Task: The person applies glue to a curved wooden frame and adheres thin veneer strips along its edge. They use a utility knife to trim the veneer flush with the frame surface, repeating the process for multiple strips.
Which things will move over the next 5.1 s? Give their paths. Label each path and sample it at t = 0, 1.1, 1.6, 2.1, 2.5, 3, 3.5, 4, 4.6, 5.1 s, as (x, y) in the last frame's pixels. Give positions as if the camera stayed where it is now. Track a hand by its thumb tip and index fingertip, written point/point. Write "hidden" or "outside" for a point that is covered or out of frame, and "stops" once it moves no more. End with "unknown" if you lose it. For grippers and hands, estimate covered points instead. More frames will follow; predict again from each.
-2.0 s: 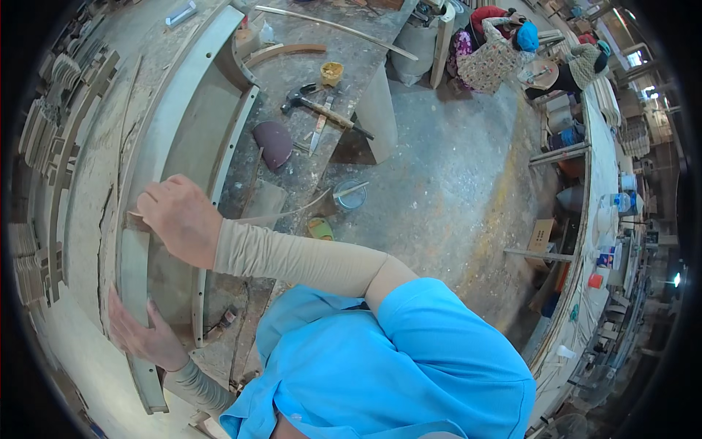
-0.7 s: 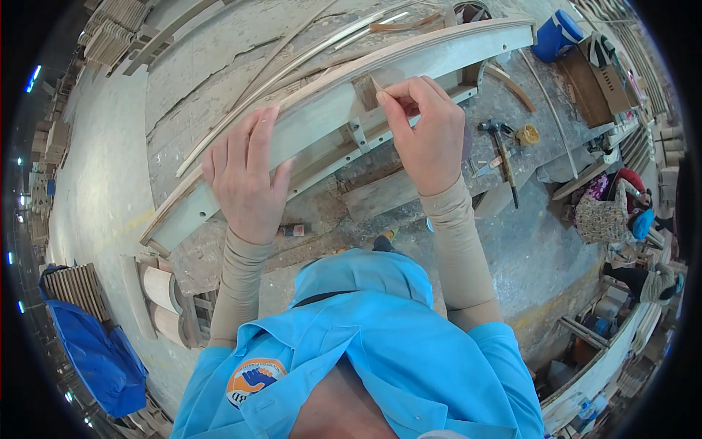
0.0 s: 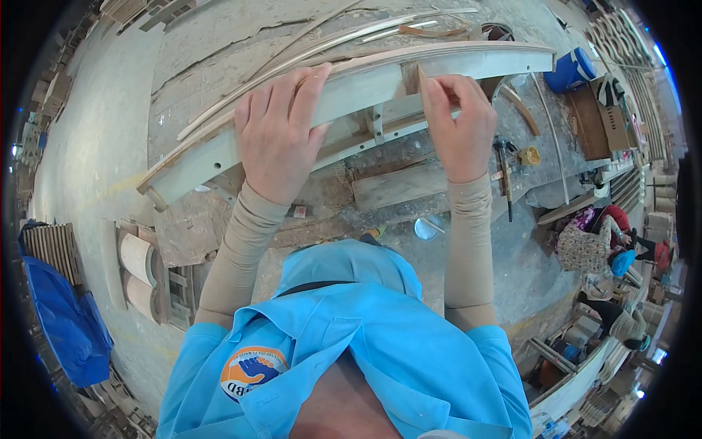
thin pointed veneer strip: (424, 99) (451, 156) stops
small white glue bottle: hidden (199, 188) (193, 197) (243, 236) (388, 156) (451, 117) (453, 107) (465, 116) (471, 101) (480, 108)
left hand: (318, 127)/(328, 65) (186, 215)/(183, 213) (200, 192)/(193, 197) (249, 242)/(212, 227) (387, 169)/(323, 152) (426, 123)/(446, 96) (420, 112)/(452, 90) (430, 123)/(454, 101) (416, 112)/(449, 88) (426, 118)/(452, 97)
right hand: (433, 82)/(439, 85) (469, 37)/(464, 26) (472, 38)/(468, 27) (450, 42)/(455, 28) (449, 43)/(456, 29) (450, 41)/(458, 29) stops

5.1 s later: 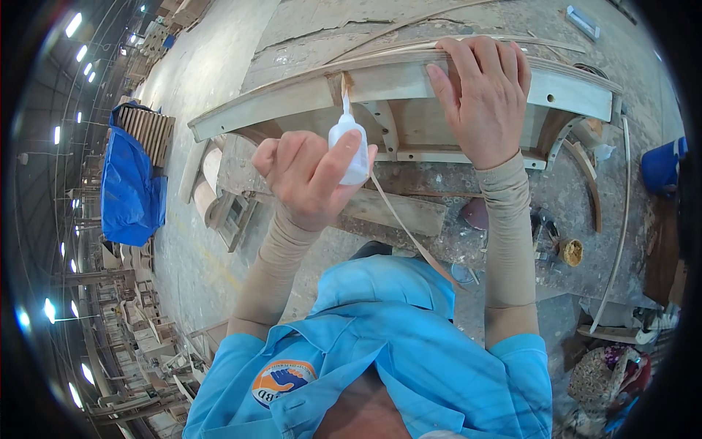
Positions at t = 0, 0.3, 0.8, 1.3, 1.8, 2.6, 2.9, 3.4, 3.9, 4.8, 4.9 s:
small white glue bottle: (349, 150) (342, 168) (143, 188) (249, 164) stops
black-handled utility knife: (308, 188) (308, 188) (308, 188) (308, 188) (308, 188) (310, 191) (240, 169) (267, 76) (316, 74) (335, 86) (337, 86)
left hand: (365, 148)/(360, 132) (362, 164)/(357, 150) (145, 187)/(142, 187) (266, 162)/(249, 160) (269, 179)/(263, 174) (313, 196)/(313, 182) (220, 164)/(215, 160) (237, 83)/(253, 44) (289, 56)/(316, 50) (303, 63)/(340, 78) (308, 66)/(344, 81)
right hand: (434, 67)/(447, 50) (437, 65)/(448, 44) (452, 63)/(459, 44) (490, 49)/(495, 43) (488, 43)/(495, 37) (435, 50)/(453, 47) (435, 57)/(453, 52) (427, 77)/(445, 64) (364, 127)/(413, 71) (335, 139)/(379, 67) (333, 137)/(380, 72)

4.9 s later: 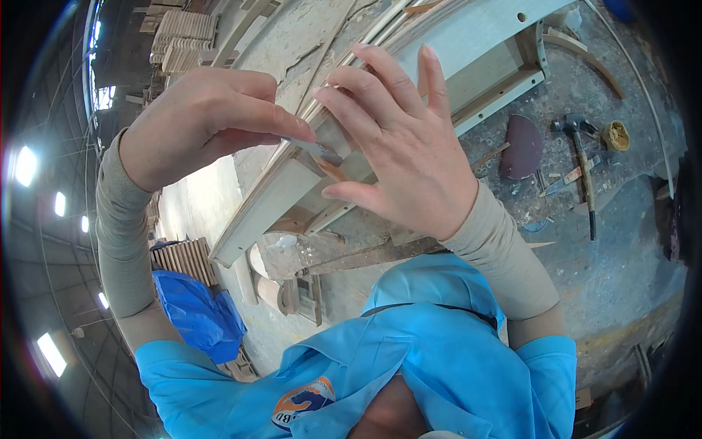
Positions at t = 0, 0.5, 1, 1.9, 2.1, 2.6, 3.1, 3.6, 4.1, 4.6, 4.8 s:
left hand: (264, 144)/(305, 136) (271, 138)/(303, 134) (274, 140)/(301, 133) (253, 130)/(286, 127) (242, 127)/(276, 123) (244, 133)/(281, 119) (255, 146)/(300, 136) (267, 153)/(315, 152) (268, 156)/(322, 159) (274, 153)/(317, 158) (273, 149)/(315, 153)

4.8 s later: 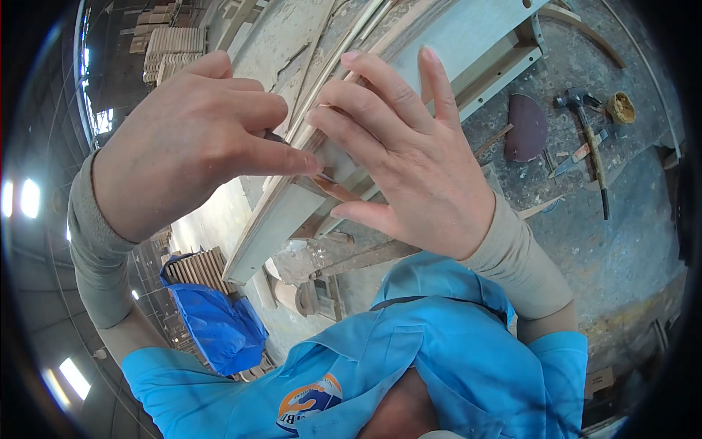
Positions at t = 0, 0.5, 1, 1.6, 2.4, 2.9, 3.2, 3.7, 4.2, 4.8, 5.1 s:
thin pointed veneer strip: (350, 195) (350, 195) (350, 195) (350, 195) (350, 195) (350, 195) (350, 195) (350, 195) (350, 195) (385, 238) (387, 233)
black-handled utility knife: (296, 155) (282, 150) (272, 158) (307, 170) (295, 162) (281, 150) (266, 137) (226, 109) (225, 172) (238, 166) (243, 165)
left hand: (260, 164)/(304, 163) (244, 159)/(290, 147) (234, 168)/(285, 159) (267, 187)/(314, 177) (259, 177)/(301, 164) (245, 162)/(283, 151) (237, 150)/(272, 143) (174, 167)/(197, 126) (231, 190)/(214, 167) (246, 183)/(232, 159) (248, 179)/(235, 155)
right hand: (352, 203)/(317, 122) (354, 211)/(320, 126) (354, 211)/(323, 131) (353, 206)/(326, 133) (353, 204)/(320, 130) (353, 205)/(317, 126) unknown

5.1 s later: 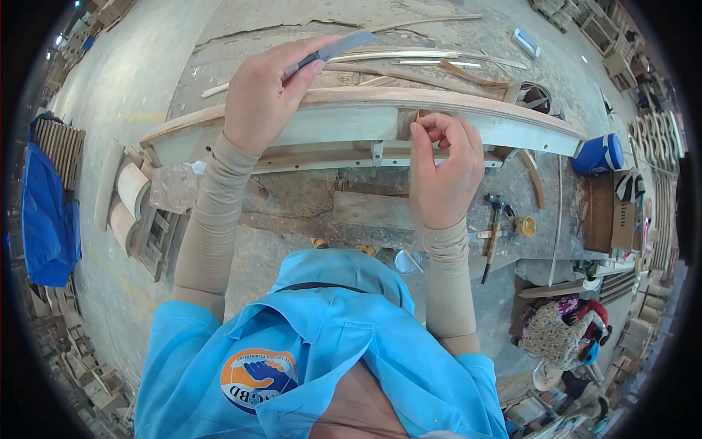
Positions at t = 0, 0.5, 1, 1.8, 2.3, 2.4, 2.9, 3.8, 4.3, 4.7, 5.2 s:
thin pointed veneer strip: (415, 192) (410, 188) (409, 203) (403, 197) (390, 196) (381, 196) (384, 201) (401, 183) (369, 175) (354, 161) (485, 156)
right hand: (414, 127)/(425, 128) (413, 129)/(422, 128) (418, 126)/(430, 131) (431, 128)/(435, 128) (424, 137)/(425, 145) (426, 139)/(424, 146) (412, 147)/(411, 146) (410, 143)/(405, 147) (386, 138)/(386, 137) (380, 128)/(372, 126) (431, 137)/(430, 131)

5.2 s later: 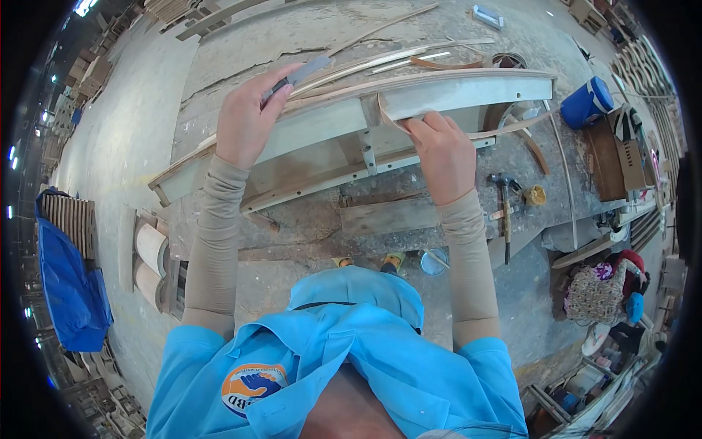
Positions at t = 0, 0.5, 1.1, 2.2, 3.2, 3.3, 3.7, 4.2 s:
thin pointed veneer strip: (466, 136) (462, 146) (531, 130) (452, 182) stops
black-handled utility knife: (294, 77) (293, 86) (291, 82) (261, 64) (332, 134) (339, 152) (365, 131) (369, 115)
left hand: (288, 89)/(296, 67) (286, 98)/(295, 74) (283, 95)/(291, 72) (256, 75)/(256, 51) (340, 154)/(325, 129) (348, 156)/(330, 128) (376, 148)/(352, 123) (395, 127)/(379, 118)
right hand: (410, 134)/(407, 129) (416, 142)/(416, 142) (511, 128)/(497, 122) (452, 54)/(453, 59) (435, 41)/(441, 53) (437, 41)/(442, 52) (442, 45)/(444, 53) (445, 45)/(447, 54)

